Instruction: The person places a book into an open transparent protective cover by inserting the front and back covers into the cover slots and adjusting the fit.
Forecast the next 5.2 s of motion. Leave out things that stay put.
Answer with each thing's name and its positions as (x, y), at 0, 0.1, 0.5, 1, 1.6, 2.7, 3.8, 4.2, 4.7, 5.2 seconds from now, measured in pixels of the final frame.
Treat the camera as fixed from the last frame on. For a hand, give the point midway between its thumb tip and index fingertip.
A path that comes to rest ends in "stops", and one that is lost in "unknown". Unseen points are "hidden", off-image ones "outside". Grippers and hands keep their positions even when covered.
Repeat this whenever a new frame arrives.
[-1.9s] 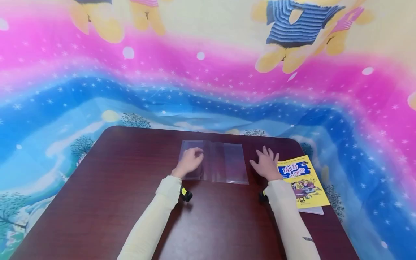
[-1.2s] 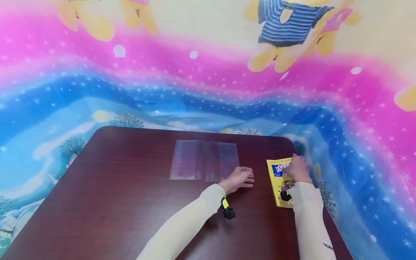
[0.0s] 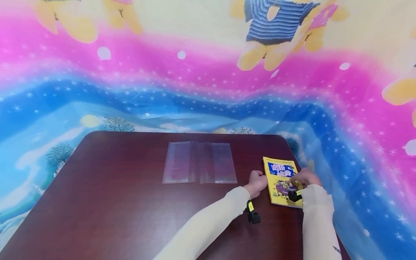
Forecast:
yellow paperback book: (283, 182) (284, 182) (282, 181) (282, 179) (263, 169) (228, 161) (215, 158) (215, 160) stops

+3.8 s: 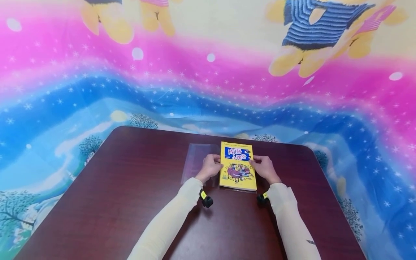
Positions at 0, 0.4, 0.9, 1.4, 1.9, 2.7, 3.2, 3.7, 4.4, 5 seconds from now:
left hand: (225, 162) (226, 166) (226, 166) (226, 167) (226, 166) (221, 156) (209, 155) (209, 158) stops
right hand: (254, 159) (253, 161) (252, 163) (252, 163) (251, 162) (252, 158) (244, 149) (232, 149) (221, 151) (212, 154)

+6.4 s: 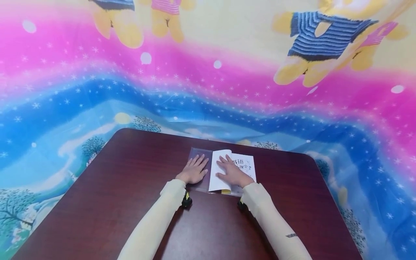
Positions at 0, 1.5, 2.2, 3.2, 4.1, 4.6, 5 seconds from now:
yellow paperback book: (233, 173) (231, 173) (230, 172) (228, 172) (226, 172) stops

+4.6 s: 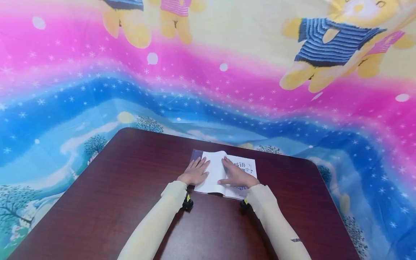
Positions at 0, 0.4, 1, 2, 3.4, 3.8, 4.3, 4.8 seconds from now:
right hand: (222, 170) (222, 172) (220, 172) (216, 172) (215, 170) (235, 165) (246, 169) (250, 174)

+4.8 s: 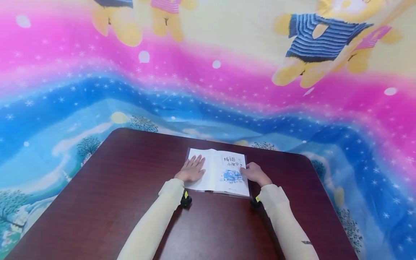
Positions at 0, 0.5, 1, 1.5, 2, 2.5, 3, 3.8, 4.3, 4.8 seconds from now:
yellow paperback book: (217, 172) (217, 172) (218, 171) (218, 171) (217, 169) (218, 169) (218, 170) (217, 169) (209, 170) (205, 168)
right hand: (245, 171) (245, 173) (247, 169) (246, 171) (246, 169) (247, 164) (247, 164) (237, 157) (228, 151) (223, 152)

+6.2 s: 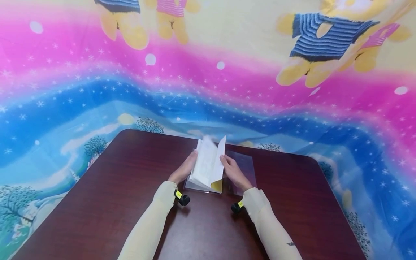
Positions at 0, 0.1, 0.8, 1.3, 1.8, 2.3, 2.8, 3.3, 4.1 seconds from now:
left hand: (198, 150) (198, 151) (196, 161) (196, 157) (207, 150) (215, 146) (221, 146) (225, 147) (236, 152)
right hand: (220, 155) (220, 156) (225, 155) (228, 152) (225, 152) (223, 155) (238, 173) (242, 181) (242, 182)

